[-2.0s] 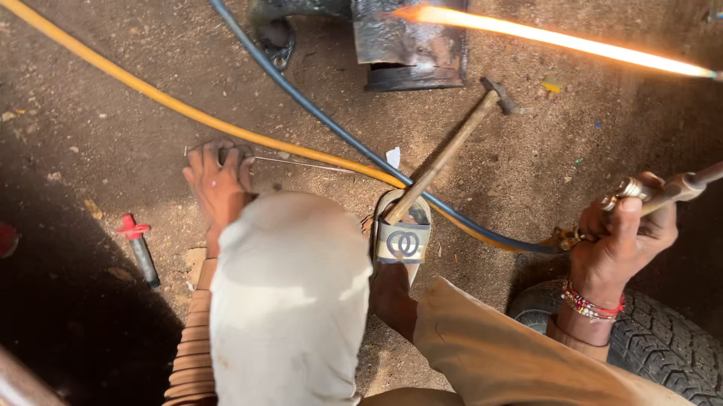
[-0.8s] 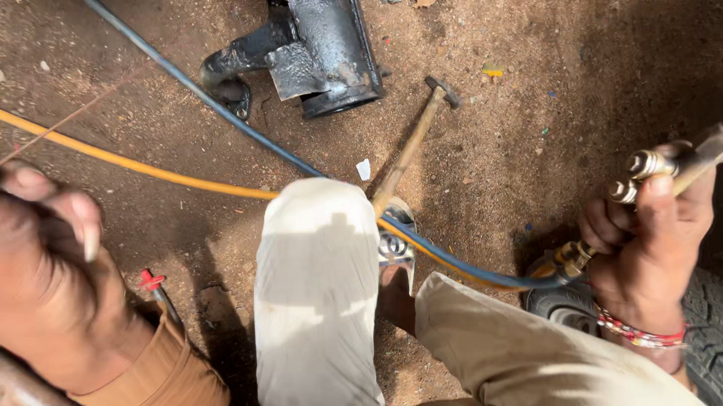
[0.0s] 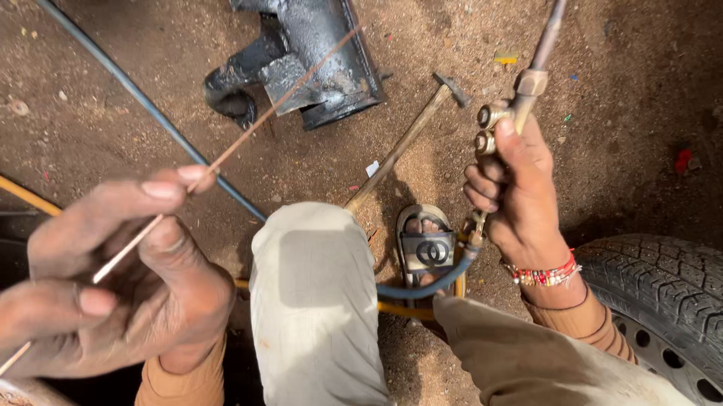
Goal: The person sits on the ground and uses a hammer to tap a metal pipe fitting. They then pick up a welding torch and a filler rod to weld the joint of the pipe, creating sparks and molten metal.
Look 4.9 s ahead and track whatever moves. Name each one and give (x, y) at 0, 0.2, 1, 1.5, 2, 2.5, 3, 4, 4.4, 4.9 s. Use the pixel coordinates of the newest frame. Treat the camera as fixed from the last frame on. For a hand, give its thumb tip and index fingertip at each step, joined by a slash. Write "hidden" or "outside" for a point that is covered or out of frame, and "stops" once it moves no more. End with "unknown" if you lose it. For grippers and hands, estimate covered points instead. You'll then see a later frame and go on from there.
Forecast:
brass gas welding torch: (522, 104) (462, 145) (441, 173) (435, 172) stops
thin copper-coloured filler rod: (194, 186) (191, 227) (263, 212) (270, 201) (286, 198) (294, 189) (301, 188) (302, 182) (302, 181) (309, 179)
left hand: (159, 158)/(75, 210) (214, 189)/(146, 239) (339, 142)/(305, 174) (336, 149)/(303, 169) (356, 133)/(327, 176) (364, 123)/(331, 176) (368, 124)/(338, 179) (363, 123)/(339, 174) (362, 124)/(340, 173) (363, 124)/(346, 168)
right hand: (505, 133)/(492, 128) (449, 170)/(441, 159) (432, 188)/(425, 188) (427, 188)/(420, 185) (420, 199)/(419, 206) (420, 197)/(419, 207) (426, 193)/(418, 186) (426, 191)/(419, 195) stops

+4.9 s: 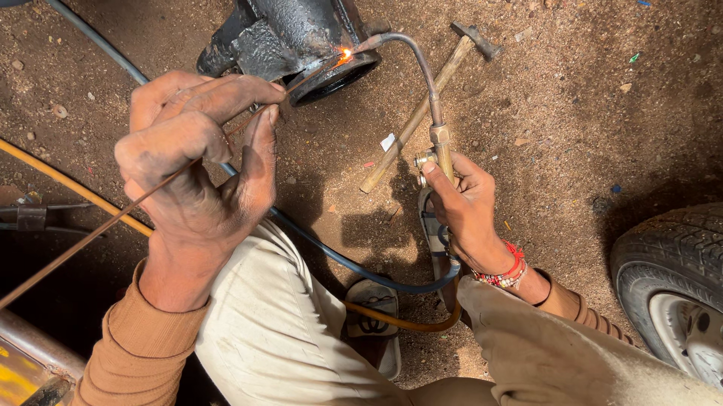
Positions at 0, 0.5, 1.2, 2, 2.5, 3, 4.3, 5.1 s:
left hand: (270, 101)/(223, 156) (270, 101)/(225, 152) (261, 97)/(212, 172) (265, 103)/(223, 169) (266, 107)/(223, 173) (267, 109)/(219, 185) stops
right hand: (430, 167)/(425, 174) (429, 166)/(425, 171) (419, 174)/(423, 185) (420, 170)/(421, 184) (426, 167)/(423, 159) (428, 164)/(422, 156) (428, 164)/(421, 161) (427, 165)/(419, 163)

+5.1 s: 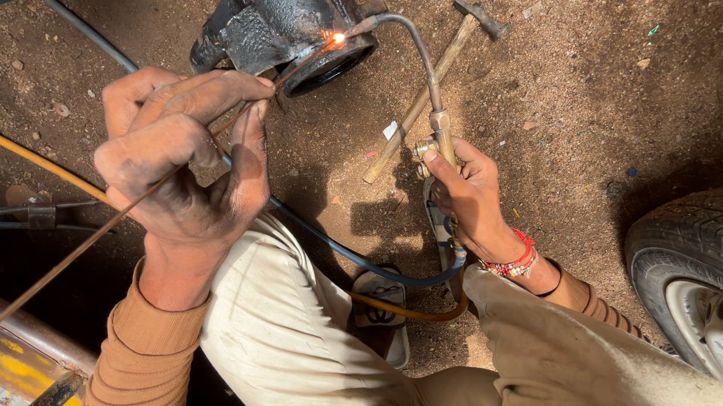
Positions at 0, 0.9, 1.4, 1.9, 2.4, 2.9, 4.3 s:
thin copper-coloured filler rod: (181, 167) (179, 164) (181, 163) (173, 170) (166, 173) (163, 171) (162, 168)
left hand: (256, 102)/(208, 180) (256, 101)/(210, 178) (258, 97)/(216, 171) (253, 96)/(210, 169) (250, 94)/(209, 150) (250, 88)/(206, 136) (250, 86)/(205, 131)

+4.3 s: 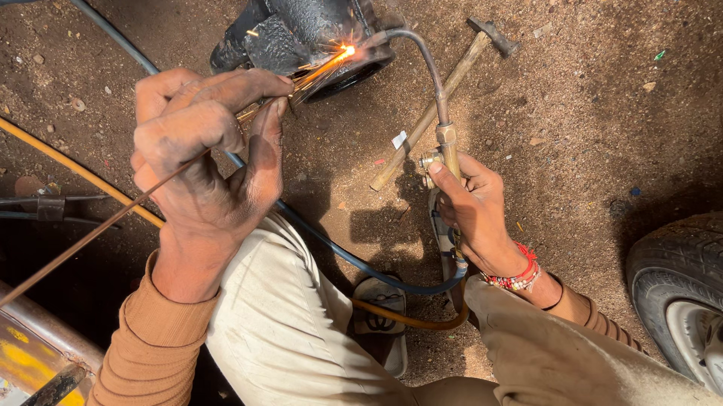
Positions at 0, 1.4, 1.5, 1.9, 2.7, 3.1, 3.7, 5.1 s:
right hand: (436, 169)/(431, 174) (436, 166)/(429, 165) (437, 166)/(429, 166) (438, 166)/(430, 164) (437, 167)/(430, 171) (435, 166)/(427, 165) (434, 166)/(427, 166) (435, 166)/(427, 159)

